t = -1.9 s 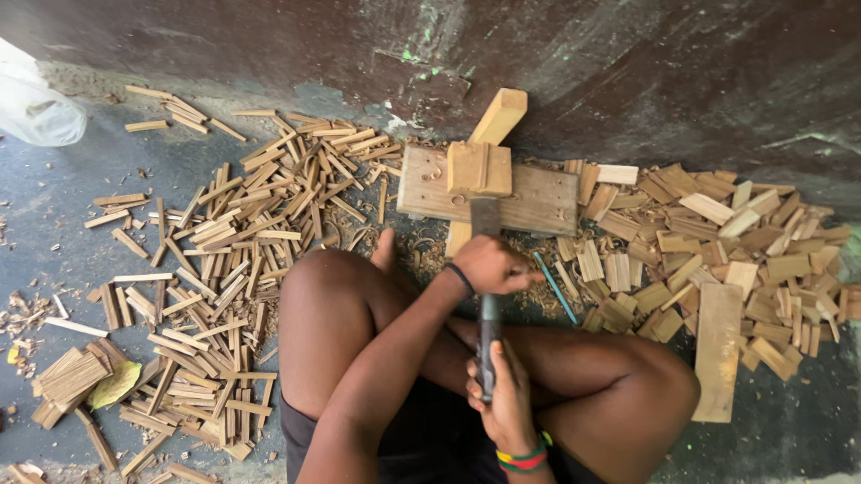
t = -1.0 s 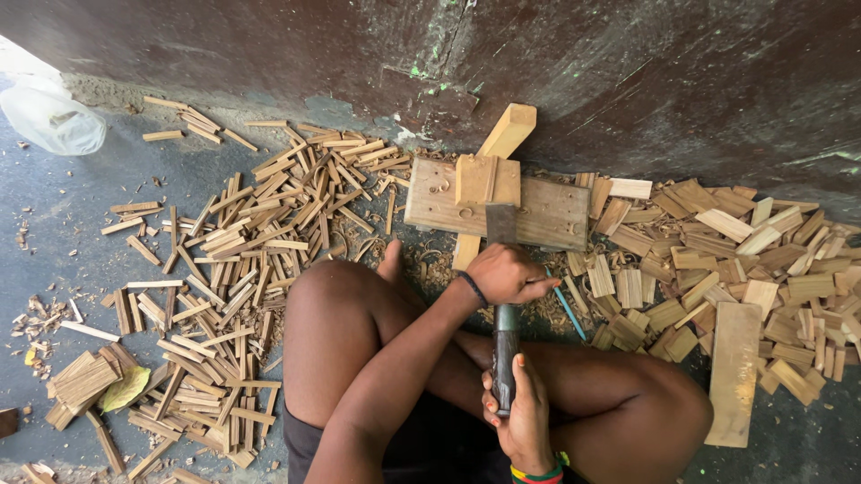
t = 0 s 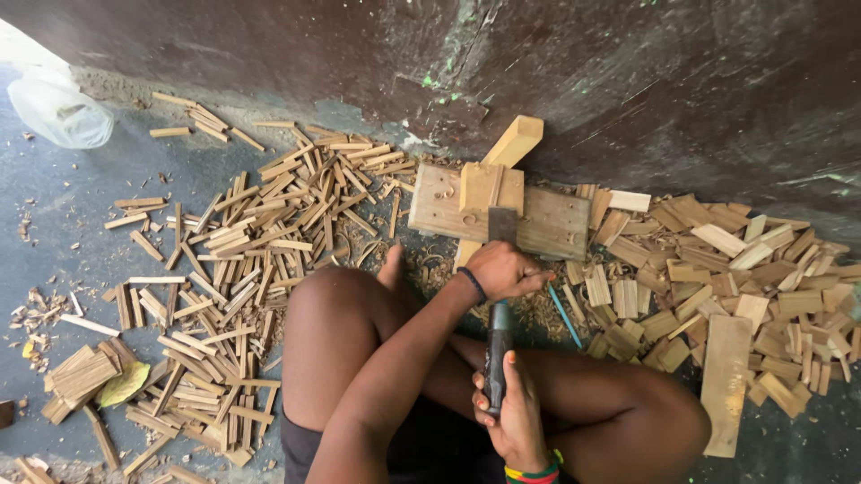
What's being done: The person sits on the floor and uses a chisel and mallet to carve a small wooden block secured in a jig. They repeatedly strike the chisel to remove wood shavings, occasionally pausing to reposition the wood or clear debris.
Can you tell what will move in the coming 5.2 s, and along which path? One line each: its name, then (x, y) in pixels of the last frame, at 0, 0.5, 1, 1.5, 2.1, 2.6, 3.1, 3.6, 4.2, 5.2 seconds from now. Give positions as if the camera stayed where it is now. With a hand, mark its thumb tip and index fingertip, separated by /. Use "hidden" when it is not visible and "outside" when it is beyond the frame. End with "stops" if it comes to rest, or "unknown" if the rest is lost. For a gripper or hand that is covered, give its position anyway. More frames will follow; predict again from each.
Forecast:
wide chisel with blue blade and dark handle: (500, 305) (497, 297) (494, 286) (494, 287) (500, 260) (560, 288) (561, 291) (542, 291) (527, 292) (511, 289)
left hand: (548, 280)/(527, 283) (544, 278)/(529, 277) (546, 269)/(534, 264) (543, 273)/(532, 273) (547, 238)/(538, 230) (502, 235)/(497, 197) (494, 216)/(485, 169) (495, 207)/(486, 163) (497, 214)/(488, 169) (562, 274)/(533, 267)
right hand: (513, 353)/(492, 361) (503, 343)/(486, 352) (494, 329)/(479, 337) (502, 332)/(481, 334) (505, 297)/(486, 306) (557, 334)/(537, 341) (558, 337)/(538, 338) (543, 339)/(526, 344) (531, 336)/(514, 343) (519, 333)/(501, 341)

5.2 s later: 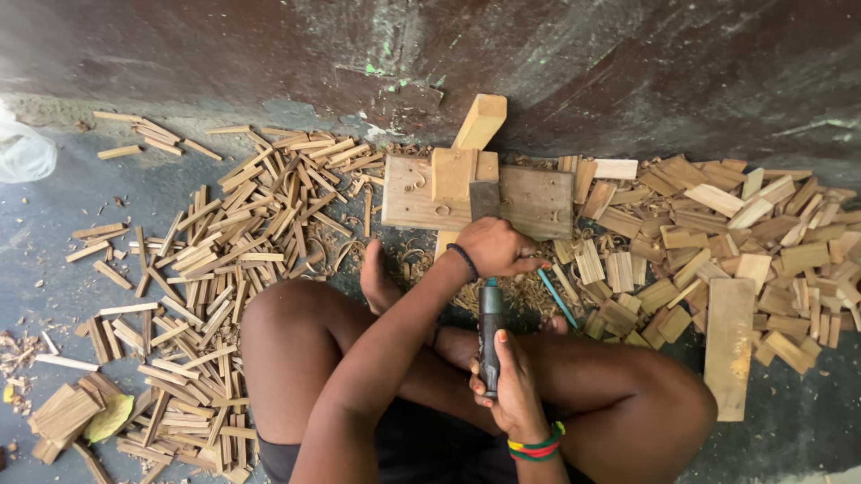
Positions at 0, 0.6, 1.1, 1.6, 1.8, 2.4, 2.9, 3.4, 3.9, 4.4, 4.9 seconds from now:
wide chisel with blue blade and dark handle: (491, 285) (478, 274) (476, 284) (469, 281) (471, 272) (491, 250) (492, 291) (487, 274) (484, 265) (483, 261) (495, 261)
left hand: (544, 266)/(514, 260) (536, 257)/(513, 253) (536, 272)/(521, 265) (523, 252)/(510, 245) (532, 251)/(507, 244) (552, 221)/(535, 210) (543, 274)/(526, 265) (532, 254)/(506, 253) (523, 238)/(519, 233) (526, 232)/(519, 230) (514, 254)/(506, 244)
right hand: (502, 331)/(484, 341) (478, 318)/(460, 322) (480, 329)/(457, 333) (470, 321)/(455, 330) (470, 314)/(453, 321) (496, 293)/(476, 303) (503, 336)/(478, 340) (497, 319)/(473, 328) (486, 298)/(472, 308) (490, 299)/(470, 309) (506, 309)/(488, 328)

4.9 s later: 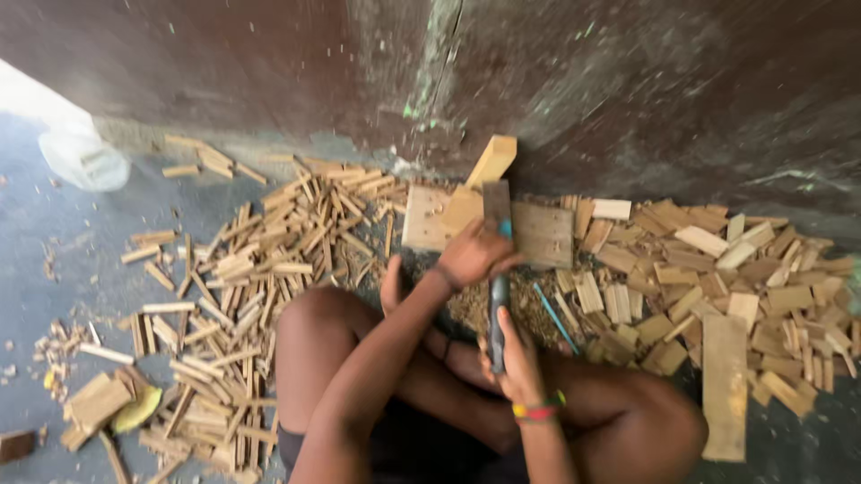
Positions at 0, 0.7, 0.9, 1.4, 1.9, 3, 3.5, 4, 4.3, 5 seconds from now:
wide chisel with blue blade and dark handle: (499, 276) (570, 305) (565, 305) (553, 310) (515, 291) (490, 287) (485, 272) (497, 271) (556, 290) (531, 275)
left hand: (516, 269)/(509, 261) (479, 229)/(475, 214) (481, 232)/(480, 211) (487, 228)/(475, 201) (521, 249)/(510, 221) (527, 274)/(510, 267) (520, 256)/(521, 250) (519, 260)/(511, 250) (477, 236)/(474, 223) (434, 237)/(429, 227)
right hand: (508, 317)/(492, 336) (560, 341)/(545, 344) (556, 342)/(542, 345) (545, 345)/(530, 348) (519, 328)/(500, 332) (500, 321)/(479, 332) (483, 300)/(465, 335) (502, 307)/(485, 316) (533, 330)/(534, 336) (545, 306)/(526, 315)

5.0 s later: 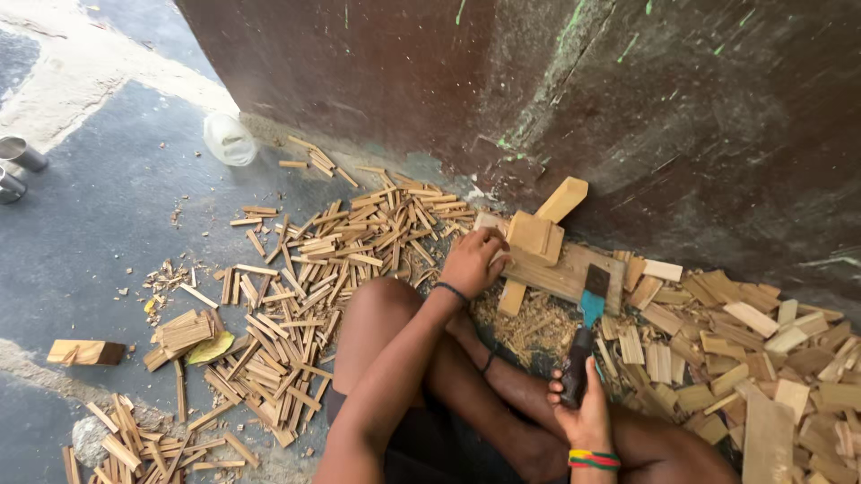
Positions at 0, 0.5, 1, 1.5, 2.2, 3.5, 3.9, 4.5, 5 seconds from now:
wide chisel with blue blade and dark handle: (585, 331) (598, 340) (600, 351) (597, 347) (595, 347) (569, 365) (564, 362) (550, 347) (556, 320)
small square wooden block: (530, 234) (530, 234) (530, 234) (549, 245) stops
left hand: (508, 264)/(505, 254) (505, 280)/(499, 267) (547, 288)/(548, 266) (546, 279)/(557, 249) (551, 272)/(551, 252) (608, 368)/(590, 351) (604, 357)/(586, 348) (590, 340)/(581, 337) (598, 320)/(587, 309)
right hand: (594, 364)/(572, 369) (610, 361)/(580, 362) (598, 380)/(580, 381) (583, 381)/(574, 383) (581, 380)/(574, 382) (580, 408)/(582, 386) (578, 404)/(579, 383) (549, 377)/(564, 361) (552, 355)/(564, 339)

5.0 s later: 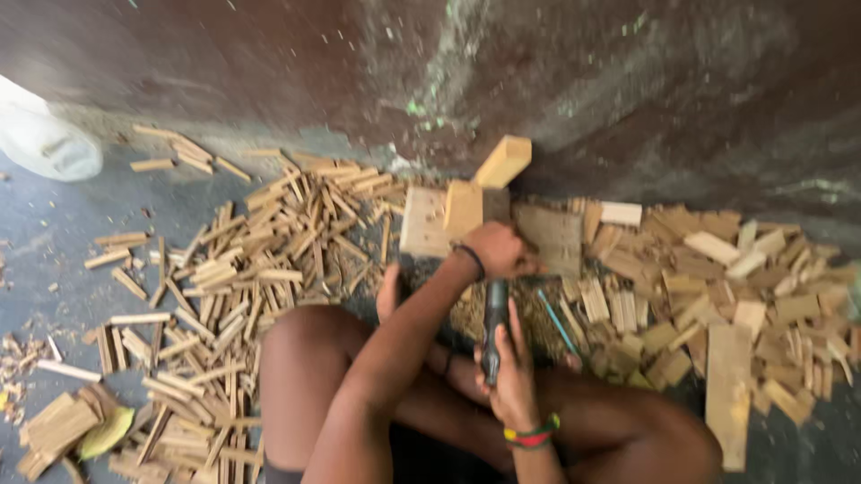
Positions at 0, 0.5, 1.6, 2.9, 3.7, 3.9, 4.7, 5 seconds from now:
wide chisel with blue blade and dark handle: (496, 284) (521, 328) (503, 320) (547, 293) (508, 335) (514, 331) (510, 329) (506, 327)
left hand: (540, 273)/(526, 259) (565, 318)/(545, 304) (548, 295)/(528, 292) (562, 299)/(548, 283) (548, 321)/(524, 311) (552, 315)/(532, 308) (548, 311)/(533, 306) (544, 306)/(524, 305)
right hand: (500, 330)/(509, 303) (533, 378)/(535, 345) (507, 363)/(514, 332) (550, 340)/(552, 307) (518, 391)/(528, 349) (521, 388)/(532, 348) (523, 381)/(527, 345) (525, 375)/(522, 343)

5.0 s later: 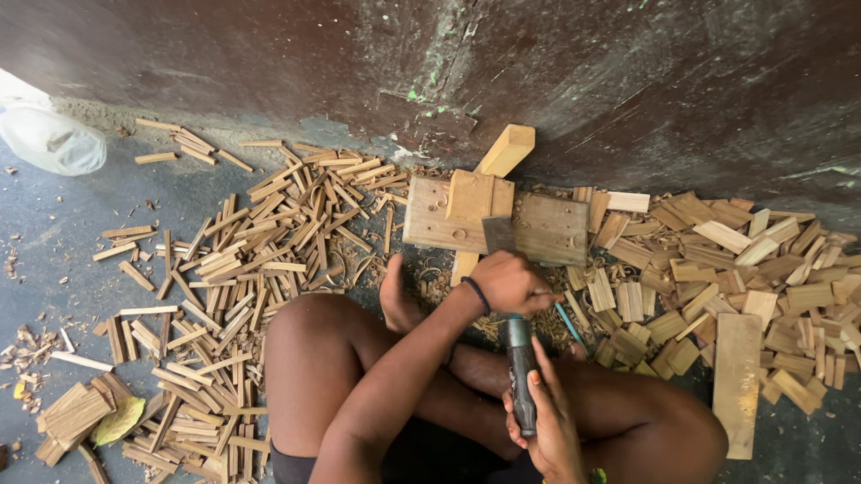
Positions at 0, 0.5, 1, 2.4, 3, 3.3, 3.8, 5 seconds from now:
wide chisel with blue blade and dark handle: (517, 323) (509, 306) (505, 270) (508, 281) (532, 274) (578, 298) (558, 308) (531, 311)
left hand: (557, 301)/(536, 300) (549, 288)/(538, 281) (543, 257)/(525, 252) (545, 255)/(531, 255) (547, 260)/(527, 253) (492, 219)/(484, 202) (492, 216)/(490, 198) (543, 253)/(526, 217)
right hand: (535, 373)/(534, 339) (517, 351)/(522, 321) (505, 315)/(515, 290) (507, 322)/(521, 300) (537, 323)/(542, 295) (576, 342)/(582, 317) (558, 355)/(564, 329) (544, 364)/(544, 332)

